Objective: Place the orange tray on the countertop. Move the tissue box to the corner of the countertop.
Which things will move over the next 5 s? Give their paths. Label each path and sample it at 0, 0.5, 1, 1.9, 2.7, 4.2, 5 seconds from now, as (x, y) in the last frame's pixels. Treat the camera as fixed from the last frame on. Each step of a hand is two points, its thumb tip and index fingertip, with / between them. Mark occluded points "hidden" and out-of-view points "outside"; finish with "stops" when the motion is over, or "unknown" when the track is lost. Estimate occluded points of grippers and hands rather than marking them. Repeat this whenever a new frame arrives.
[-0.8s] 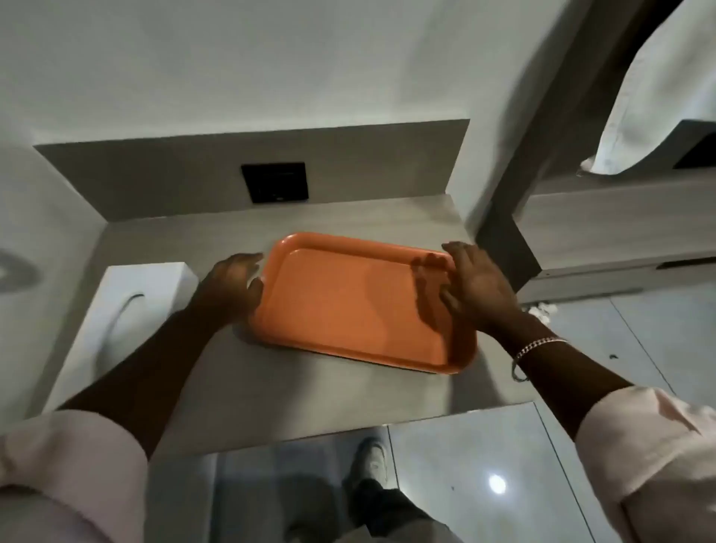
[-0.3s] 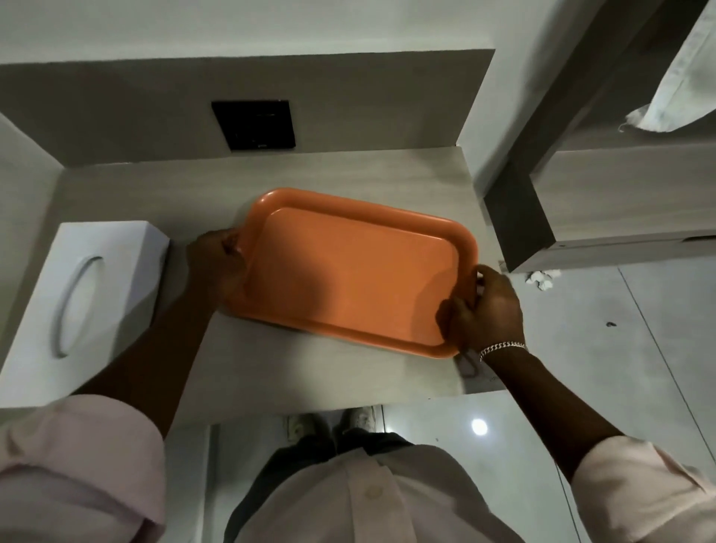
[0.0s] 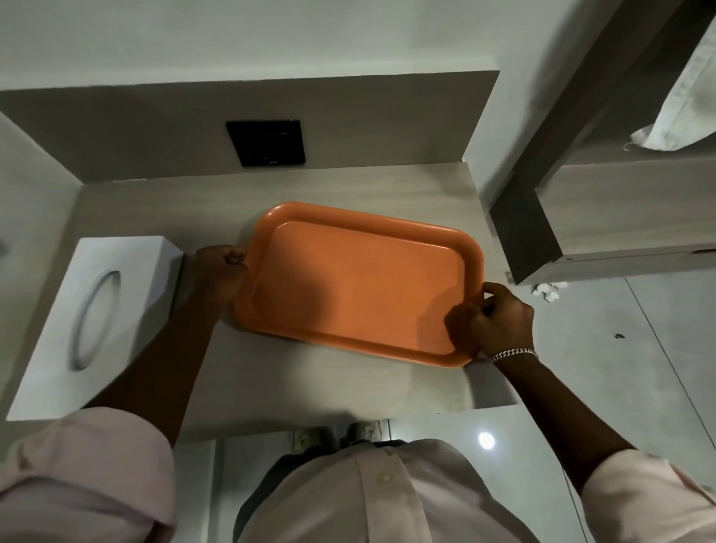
orange tray: (359, 283) (335, 240) (331, 233) (326, 232) (325, 213) (316, 217) (316, 217)
white tissue box: (98, 321) (98, 321) (98, 321) (98, 321) (98, 321) (91, 319) (69, 286)
left hand: (243, 269)/(246, 254) (215, 242)/(215, 231) (222, 239)/(222, 232) (315, 335)/(290, 288) (308, 311)/(282, 265) (149, 329)/(53, 304) (126, 295)/(37, 267)
right hand: (472, 306)/(477, 292) (449, 238)/(451, 221) (437, 230)/(437, 215) (346, 327)/(364, 278) (337, 308)/(361, 256) (199, 374)/(195, 318) (200, 376)/(198, 319)

